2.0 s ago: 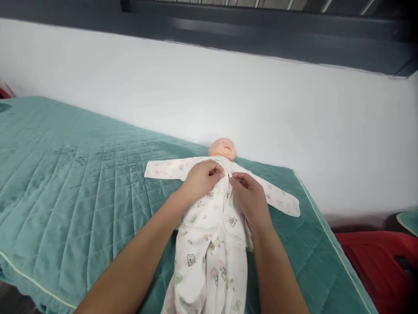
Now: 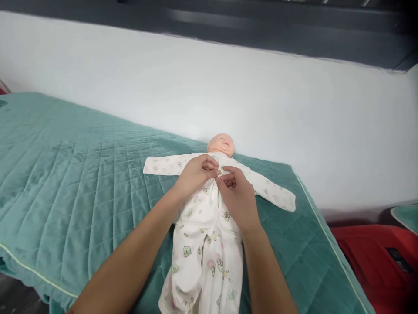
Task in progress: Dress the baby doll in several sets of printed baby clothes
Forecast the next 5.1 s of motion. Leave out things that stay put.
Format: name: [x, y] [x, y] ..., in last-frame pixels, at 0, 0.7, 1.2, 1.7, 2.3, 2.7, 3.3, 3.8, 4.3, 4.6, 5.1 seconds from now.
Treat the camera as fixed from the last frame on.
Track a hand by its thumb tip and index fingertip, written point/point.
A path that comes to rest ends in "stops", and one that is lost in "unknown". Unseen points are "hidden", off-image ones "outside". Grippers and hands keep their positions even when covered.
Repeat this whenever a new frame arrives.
white printed baby shirt: [214, 190] [219, 181] [218, 184] [221, 181] [220, 183] [220, 181] [221, 180] [220, 182] stops
left hand: [220, 172]/[218, 167] [219, 183]/[218, 186] [213, 192]/[213, 193] [222, 193]/[222, 195] [220, 193]/[218, 191] [220, 193]/[217, 191] [225, 196]/[217, 190] [221, 194]/[208, 184] [218, 201]/[215, 193] [221, 193]/[215, 199] [213, 197]/[211, 199]
right hand: [219, 178]/[222, 168] [218, 192]/[229, 198] [223, 198]/[233, 207] [223, 198]/[227, 198] [222, 199]/[223, 193] [221, 201]/[221, 191] [217, 202]/[222, 193] [222, 192]/[223, 190] [226, 189]/[229, 190] [229, 187]/[229, 188] [223, 188]/[226, 189]

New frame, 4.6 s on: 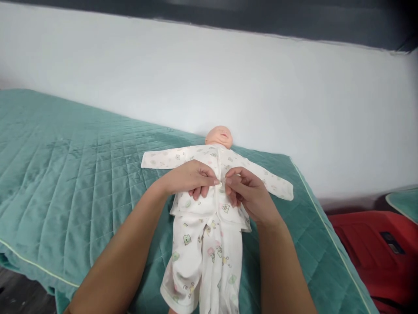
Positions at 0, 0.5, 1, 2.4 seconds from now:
white printed baby shirt: [220, 174] [218, 174] [217, 181] [214, 182]
left hand: [220, 183]/[215, 189] [212, 187]/[210, 189] [217, 164]/[226, 157] [129, 242]/[135, 222]
right hand: [227, 177]/[228, 178] [222, 178]/[225, 179] [227, 171]/[226, 157] [269, 288]/[272, 254]

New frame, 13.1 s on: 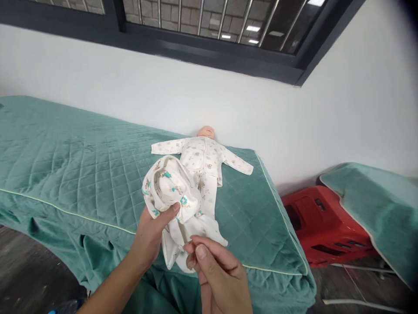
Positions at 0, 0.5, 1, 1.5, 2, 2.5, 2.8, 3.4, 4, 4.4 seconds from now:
bundle of white baby clothes with teal prints: [178, 208] [198, 203] [280, 198] [273, 207] stops
left hand: [180, 201]/[171, 185] [203, 201]/[204, 195] [184, 176]/[187, 170] [206, 137]/[210, 138] [205, 137]/[209, 136] [205, 139]/[209, 137] [205, 139]/[209, 140] [206, 142]/[208, 145] [206, 147]/[208, 145] [205, 147]/[208, 146]
right hand: [197, 242]/[193, 237] [193, 227]/[230, 191] [264, 201]/[281, 184] [227, 173]/[241, 155] [207, 144]/[209, 139] [206, 143]/[207, 140] [207, 144]/[208, 140] [209, 151]/[208, 146] stops

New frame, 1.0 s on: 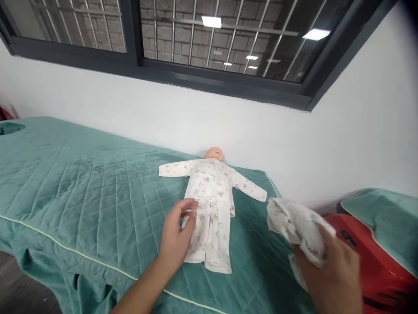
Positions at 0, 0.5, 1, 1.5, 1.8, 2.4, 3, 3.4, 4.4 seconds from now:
bundle of white baby clothes with teal prints: [299, 231] [291, 241] stops
left hand: [194, 211]/[197, 202] [215, 161]/[218, 161] [214, 161]/[217, 159] [213, 162]/[218, 160] [213, 163]/[217, 163] [214, 167]/[217, 169] [215, 172]/[217, 169] [214, 171]/[217, 170] [213, 180]/[215, 181]
right hand: [286, 242]/[305, 221] [241, 205]/[256, 186] [216, 168]/[218, 163] [215, 167]/[215, 163] [215, 168]/[216, 163] [218, 176]/[217, 171] [217, 177]/[216, 171] [218, 178]/[219, 171] [217, 182]/[218, 176]

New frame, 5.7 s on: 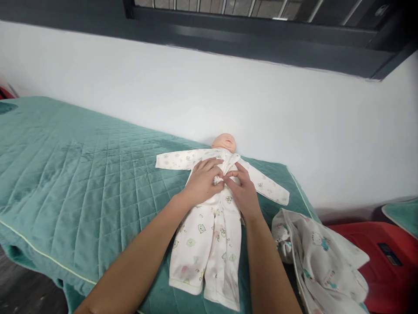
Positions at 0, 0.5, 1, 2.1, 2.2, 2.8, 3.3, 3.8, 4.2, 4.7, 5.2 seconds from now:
white printed baby shirt: [223, 181] [223, 181] [225, 179] [209, 164] [206, 164] [197, 164] [199, 162] [190, 167] [188, 168] [185, 174] [189, 175]
left hand: [221, 182]/[222, 180] [225, 184]/[221, 180] [224, 181]/[221, 178] [191, 160]/[189, 158] [198, 162]/[196, 162] [181, 160]/[181, 160] [196, 157]/[197, 149] [182, 152]/[184, 148] [185, 154]/[185, 150] [185, 153]/[185, 151] [177, 153]/[182, 151]
right hand: [224, 176]/[225, 178] [226, 177]/[227, 178] [235, 174]/[234, 178] [247, 175]/[248, 174] [242, 174]/[244, 173] [264, 183]/[264, 176] [246, 166]/[242, 160] [254, 167]/[248, 166] [205, 151]/[200, 148] [187, 157]/[188, 155] [194, 155]/[198, 154]

